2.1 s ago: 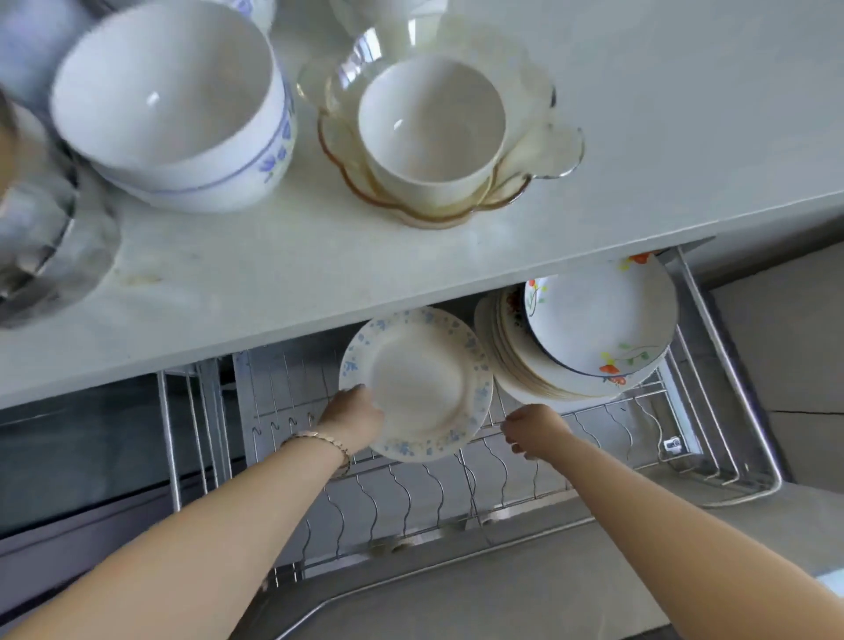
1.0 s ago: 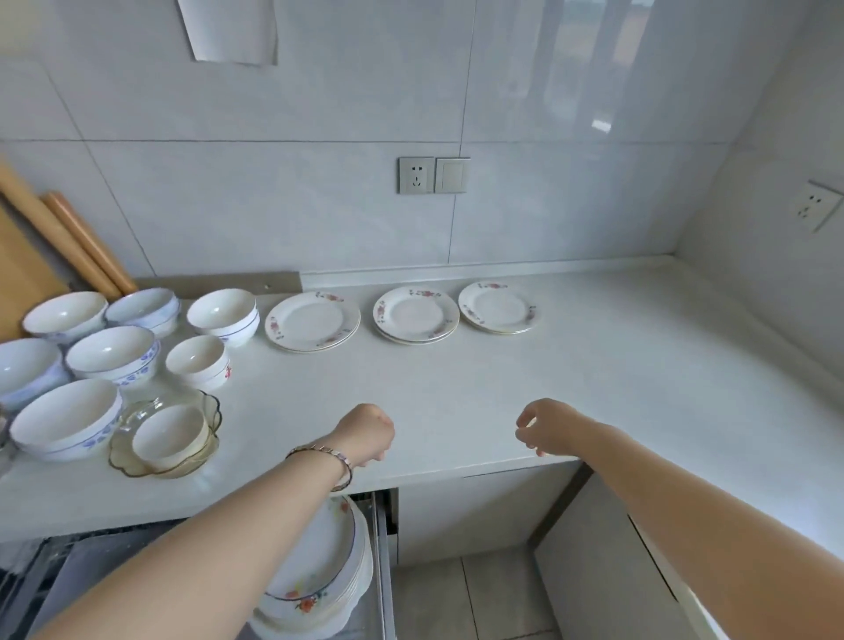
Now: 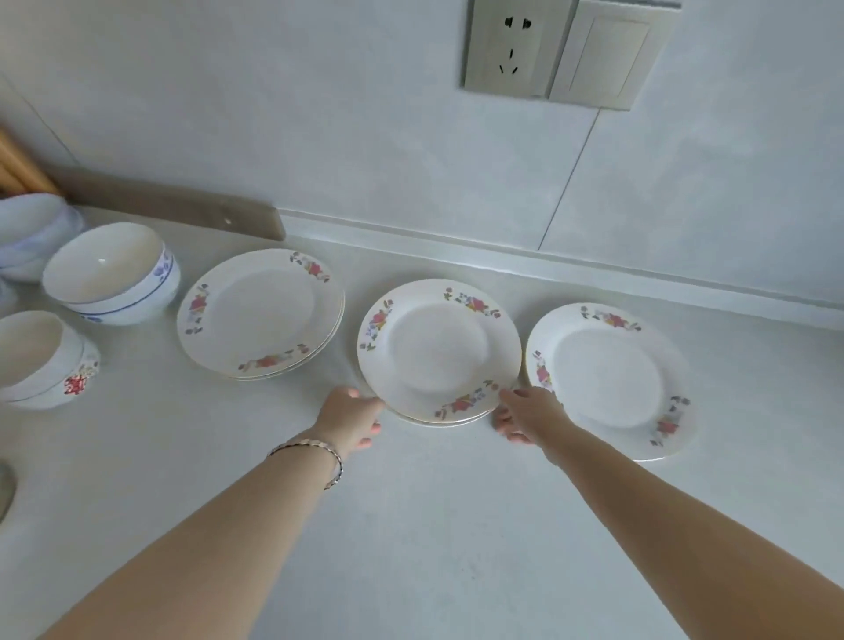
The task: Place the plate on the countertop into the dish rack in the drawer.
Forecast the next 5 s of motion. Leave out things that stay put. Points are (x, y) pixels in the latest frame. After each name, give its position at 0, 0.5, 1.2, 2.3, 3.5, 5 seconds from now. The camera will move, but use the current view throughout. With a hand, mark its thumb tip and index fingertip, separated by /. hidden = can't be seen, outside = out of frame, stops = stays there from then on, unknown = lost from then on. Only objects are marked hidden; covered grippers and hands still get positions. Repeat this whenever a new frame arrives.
stack of pink floral plates: (439, 351) (429, 369) outside outside (5, 639) (6, 601)
left hand: (381, 403)/(374, 388) (377, 417)/(376, 402) outside outside outside outside
right hand: (504, 398)/(499, 409) (486, 407)/(482, 401) outside outside outside outside

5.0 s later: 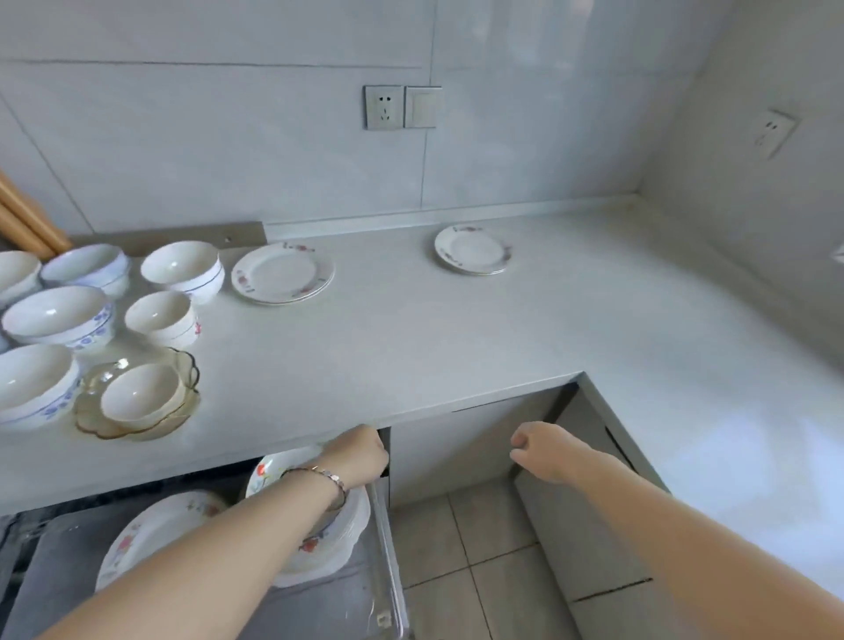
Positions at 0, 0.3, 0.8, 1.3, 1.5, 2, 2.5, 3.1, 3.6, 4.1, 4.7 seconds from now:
stack of pink floral plates: (472, 249) (472, 249) (472, 249) (472, 249) (477, 250) (500, 257) (553, 313) (381, 510) (152, 607) (146, 568) (158, 565)
left hand: (366, 459)/(370, 462) (454, 384)/(467, 393) (453, 307)/(462, 306) (452, 256)/(442, 266) (449, 266)/(443, 260) (469, 273)/(460, 266) (516, 345)/(512, 334) (334, 592)/(330, 566) outside (79, 632)/(78, 618) (89, 614)/(99, 599)
right hand: (513, 448)/(511, 438) (626, 376)/(612, 371) (574, 287)/(567, 287) (520, 251)/(527, 253) (511, 259)/(511, 262) (539, 270)/(535, 271) (614, 324)/(602, 324) (463, 502)/(449, 493) (248, 601)/(238, 588) (213, 580)/(220, 557) (212, 596)/(225, 572)

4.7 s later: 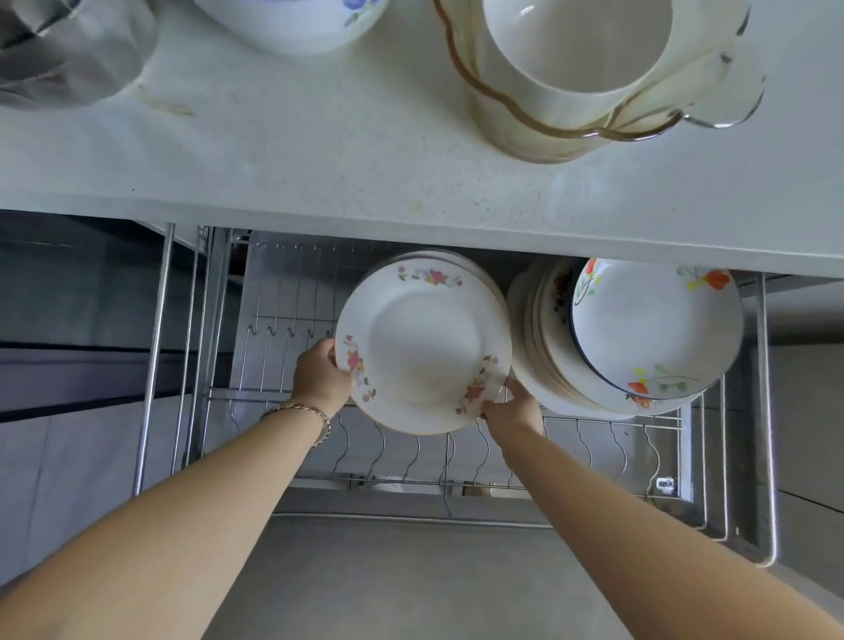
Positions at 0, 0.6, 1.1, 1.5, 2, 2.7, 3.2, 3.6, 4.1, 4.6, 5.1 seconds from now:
stack of pink floral plates: (423, 344) (430, 331) (458, 324) stops
stack of pink floral plates: outside outside outside outside outside outside outside outside outside outside (548, 527)
left hand: (346, 372)/(349, 354) (353, 321)/(370, 335) (414, 377)/(419, 393) outside unknown
right hand: (489, 404)/(491, 374) (492, 395)/(485, 376) (565, 447)/(562, 427) outside unknown

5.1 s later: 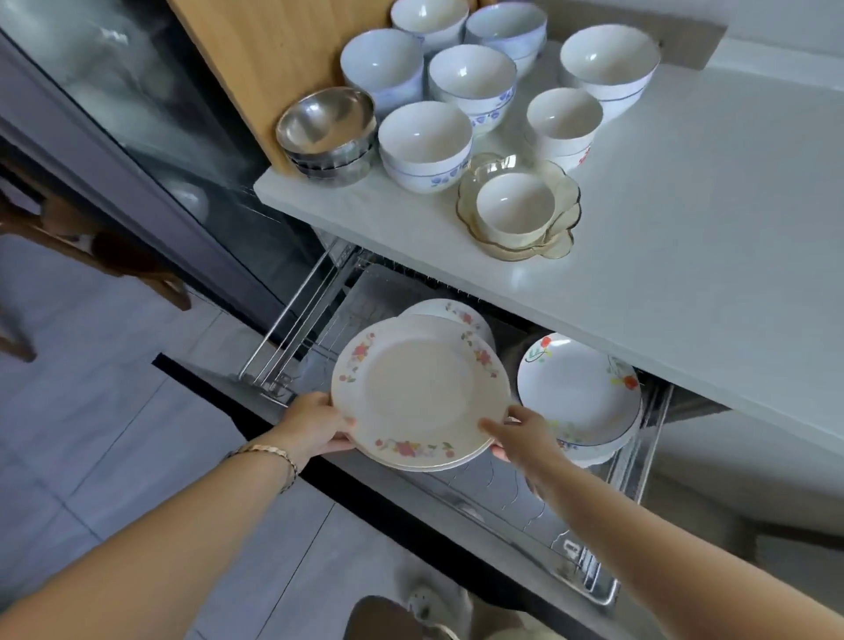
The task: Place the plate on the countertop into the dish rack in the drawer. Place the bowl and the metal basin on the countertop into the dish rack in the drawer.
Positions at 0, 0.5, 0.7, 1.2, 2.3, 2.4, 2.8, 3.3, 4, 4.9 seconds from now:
stack of pink floral plates: (421, 392) (423, 357) (432, 359) (438, 351) (394, 300) stops
amber glass dish with small white bowl inside: (517, 207) (517, 207) (517, 207) (517, 207) (517, 207) (517, 207) (515, 213) (367, 312) (367, 292) (369, 296)
left hand: (354, 429)/(362, 411) (372, 370)/(380, 353) (381, 366)/(389, 352) (386, 346)/(393, 340) (387, 304)/(395, 312) (381, 296)/(389, 300) (341, 286)/(353, 291) (280, 279)/(278, 272) (295, 289)/(310, 285) (291, 290)/(307, 286)
right hand: (482, 426)/(480, 420) (455, 398)/(456, 395) (456, 400)/(459, 396) (457, 393)/(462, 393) (503, 266)/(482, 289) (496, 247)/(487, 267) (492, 255)/(512, 243) (388, 345)/(406, 317) (370, 320)/(391, 309) (375, 321)/(375, 326)

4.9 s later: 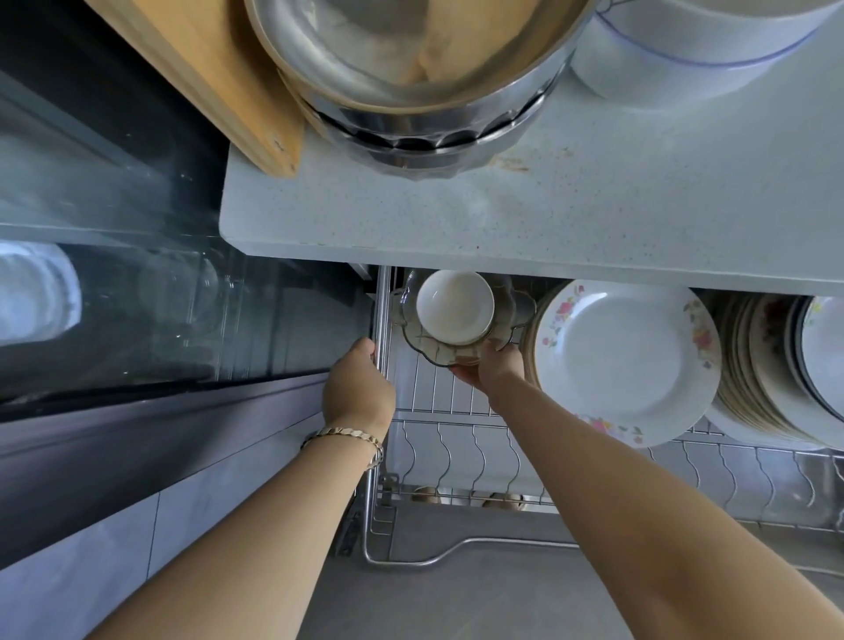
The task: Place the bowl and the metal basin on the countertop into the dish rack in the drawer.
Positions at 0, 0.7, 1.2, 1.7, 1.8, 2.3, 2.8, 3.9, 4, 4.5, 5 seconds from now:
amber glass dish with small white bowl inside: (458, 311) (468, 314) (486, 321) stops
stack of white bowls with blue pattern: (699, 40) (699, 40) (699, 40) (699, 40) outside outside outside outside stops
left hand: (359, 376)/(383, 357) (363, 377)/(372, 341) (426, 363)/(428, 326) outside/(644, 7) outside/(641, 18) outside outside (839, 510)/(826, 468) (837, 507)/(820, 460) outside/(842, 465) (404, 223)/(445, 246)
right hand: (487, 347)/(478, 348) (464, 368)/(478, 354) (519, 366)/(510, 366) outside/(760, 4) (752, 27)/(725, 32) outside outside outside outside outside (700, 39)/(666, 66)

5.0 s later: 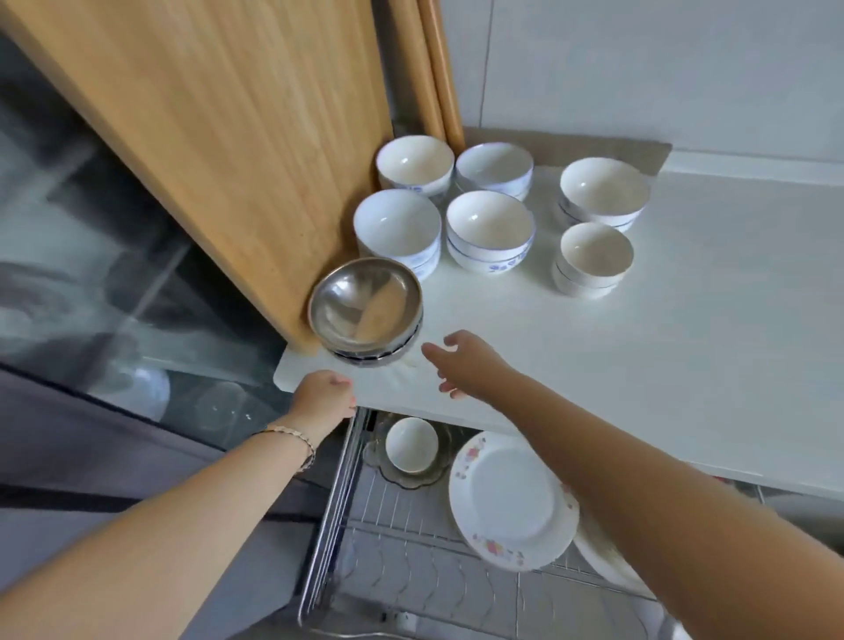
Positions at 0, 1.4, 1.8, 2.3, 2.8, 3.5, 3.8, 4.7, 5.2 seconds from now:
stack of metal basins: (365, 311) (419, 580) (425, 583) (429, 579) (446, 558) stops
stack of small white bowls with red motif: (592, 259) (592, 259) (592, 259) (592, 259) (592, 259) (591, 266) (591, 344) (536, 614) (515, 616)
left hand: (344, 384)/(351, 394) (385, 561)/(393, 532) (385, 567)/(393, 527) (397, 560)/(386, 525) (503, 340)/(509, 328) (528, 296)/(523, 293) (571, 326)/(575, 318) (485, 543)/(482, 528) (457, 541)/(449, 514)
right hand: (420, 346)/(441, 342) (433, 573)/(456, 548) (471, 593)/(475, 554) (473, 573)/(479, 570) (555, 376)/(542, 372) (595, 291)/(594, 286) (618, 369)/(606, 349) (562, 628)/(555, 591) (546, 621)/(539, 588)

